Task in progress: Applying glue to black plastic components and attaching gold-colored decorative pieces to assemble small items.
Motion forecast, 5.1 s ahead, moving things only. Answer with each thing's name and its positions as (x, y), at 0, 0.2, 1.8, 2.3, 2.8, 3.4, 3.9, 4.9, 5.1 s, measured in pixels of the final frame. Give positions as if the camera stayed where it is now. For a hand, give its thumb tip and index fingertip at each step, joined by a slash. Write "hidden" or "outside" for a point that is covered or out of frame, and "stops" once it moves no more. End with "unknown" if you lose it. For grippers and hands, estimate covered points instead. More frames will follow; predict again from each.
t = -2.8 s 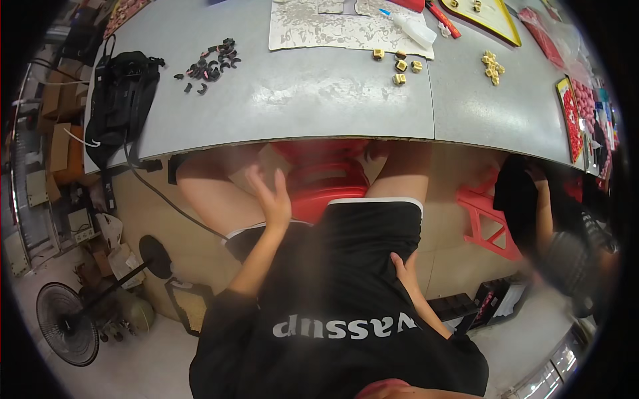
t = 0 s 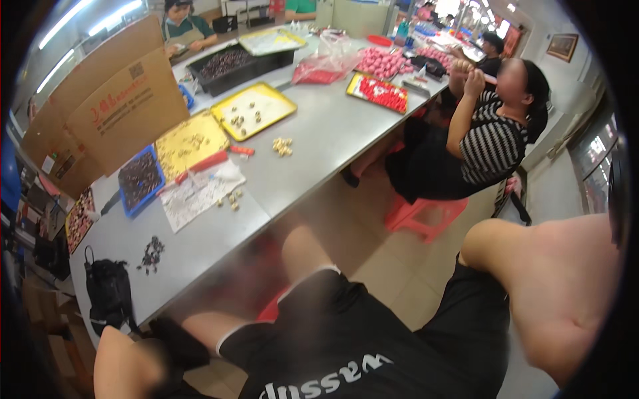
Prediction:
white glue bottle with blue nozzle: (226, 176) (226, 176) (226, 176) (226, 176) (226, 176) (226, 176) (231, 166) (226, 217) (226, 226)

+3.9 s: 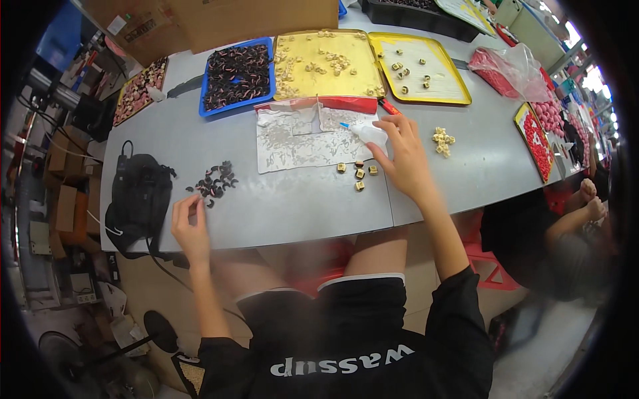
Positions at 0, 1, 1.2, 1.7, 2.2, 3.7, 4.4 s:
white glue bottle with blue nozzle: (369, 134) (336, 202) (326, 210) (422, 182) (431, 188) (371, 95) (362, 109)
curved black plastic piece: hidden hidden hidden hidden (213, 199) hidden (319, 159)
left hand: (200, 203)/(198, 198) (317, 220)/(313, 194) (328, 222)/(324, 198) (200, 212)/(191, 204) (207, 202)/(204, 197) (319, 158)/(321, 147) (323, 169)/(303, 148)
right hand: (379, 144)/(382, 126) (353, 203)/(333, 198) (343, 212)/(325, 210) (426, 188)/(418, 182) (434, 190)/(425, 184) (392, 81)/(367, 84) (369, 95)/(360, 107)

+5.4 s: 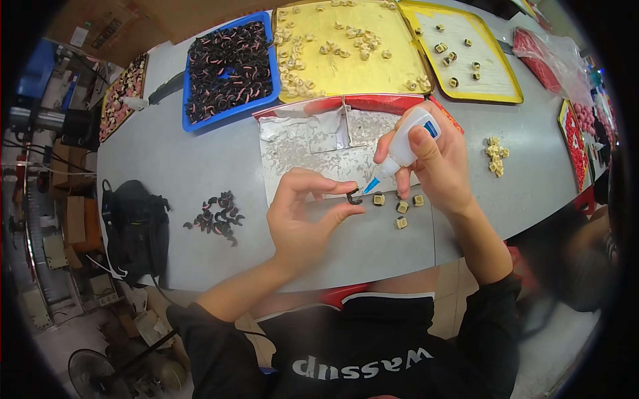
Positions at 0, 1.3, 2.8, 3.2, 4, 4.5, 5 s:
white glue bottle with blue nozzle: (409, 139) (413, 137) (434, 147) (423, 172) stops
curved black plastic piece: (352, 198) (355, 202) (313, 159) (314, 150) (306, 146) (300, 144) (310, 151)
small gold decorative cube: hidden hidden hidden hidden (500, 146) (354, 128) (332, 147)
left hand: (358, 210)/(329, 185) (360, 215)/(330, 190) (323, 171)/(291, 154) (318, 157)/(291, 141) (327, 153)/(310, 137) (326, 147)/(298, 133) (318, 160)/(288, 143)
right hand: (415, 124)/(402, 129) (423, 123)/(407, 128) (422, 152)/(435, 133) (436, 172)/(455, 151) (495, 152)/(499, 138) (348, 142)/(346, 123) (337, 154)/(337, 140)

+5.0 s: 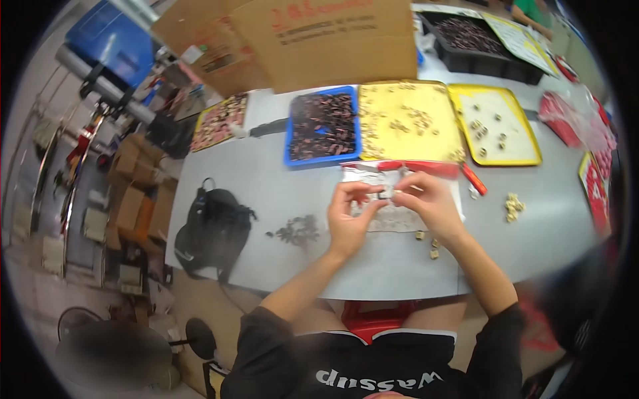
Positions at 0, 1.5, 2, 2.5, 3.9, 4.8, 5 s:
curved black plastic piece: (381, 196) (397, 226) (397, 243) (392, 214) (390, 219) (411, 242) (416, 245)
small gold decorative cube: (396, 194) (401, 226) (400, 243) (395, 214) (393, 219) (413, 242) (416, 245)
left hand: (385, 203)/(368, 187) (402, 232)/(398, 216) (399, 247)/(397, 234) (394, 224)/(392, 207) (398, 229)/(385, 214) (404, 246)/(409, 234) (402, 243)/(405, 225)
right hand: (399, 199)/(400, 190) (401, 228)/(412, 202) (402, 247)/(410, 214) (398, 218)/(403, 201) (392, 232)/(393, 221) (443, 173)/(448, 169) (443, 208)/(457, 195)

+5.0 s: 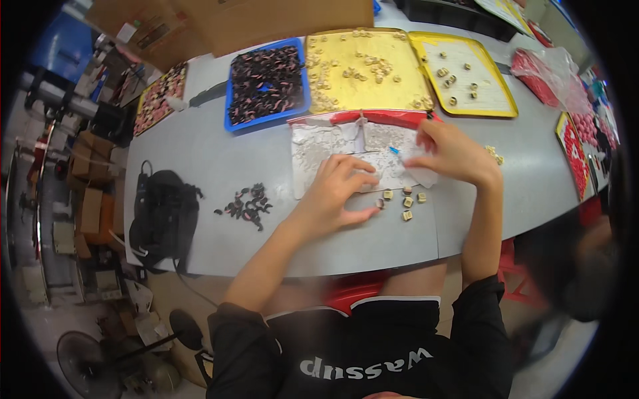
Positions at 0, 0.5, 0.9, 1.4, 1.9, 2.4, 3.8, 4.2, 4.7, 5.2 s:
white glue bottle with blue nozzle: (420, 169) (427, 162) (426, 155) (425, 154) (424, 152) (415, 140) (420, 116) (418, 116) (417, 117) (422, 113)
left hand: (368, 203)/(370, 182) (267, 184)/(265, 180) (269, 177)/(267, 168) (268, 177)/(260, 167) (264, 182)/(259, 174) (300, 160)/(299, 155) (378, 172)/(351, 153) (384, 173)/(353, 153) (384, 172)/(354, 153) (379, 174)/(352, 155)
right hand: (413, 161)/(427, 146) (423, 168)/(427, 145) (429, 162)/(432, 136) unknown

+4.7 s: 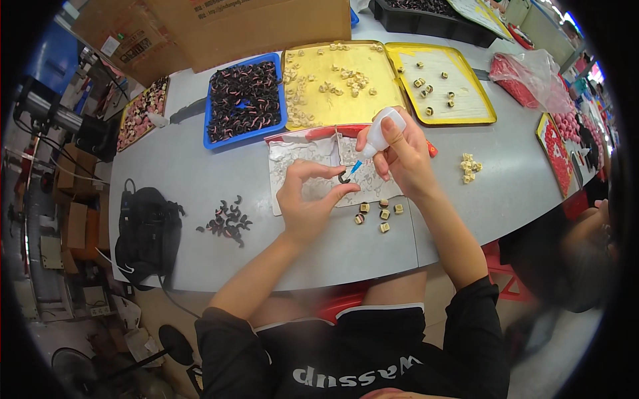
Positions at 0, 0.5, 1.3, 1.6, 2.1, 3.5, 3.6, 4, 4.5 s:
white glue bottle with blue nozzle: (381, 134) (387, 129) (386, 128) (413, 109) (399, 175) hidden hidden hidden hidden
curved black plastic piece: (342, 178) (344, 179) (345, 180) (334, 174) (330, 170) (347, 176) (346, 176) (347, 181) (353, 183)
small gold decorative cube: hidden hidden hidden hidden hidden (357, 165) (355, 170) (353, 181) (357, 183)
left hand: (355, 187)/(324, 170) (351, 188)/(322, 172) (352, 190)/(323, 171) (346, 181)/(310, 167) (344, 179)/(311, 164) (357, 185)/(335, 166) (356, 185)/(334, 166) (355, 189)/(336, 172) (362, 194)/(348, 171)
right hand: (390, 115)/(378, 125) (399, 111)/(383, 121) (396, 110)/(384, 121) (424, 95)/(407, 100) (412, 171)/(429, 161) (361, 166)/(360, 159) (360, 170)/(360, 163) (356, 180)/(355, 168) (365, 184)/(365, 158)

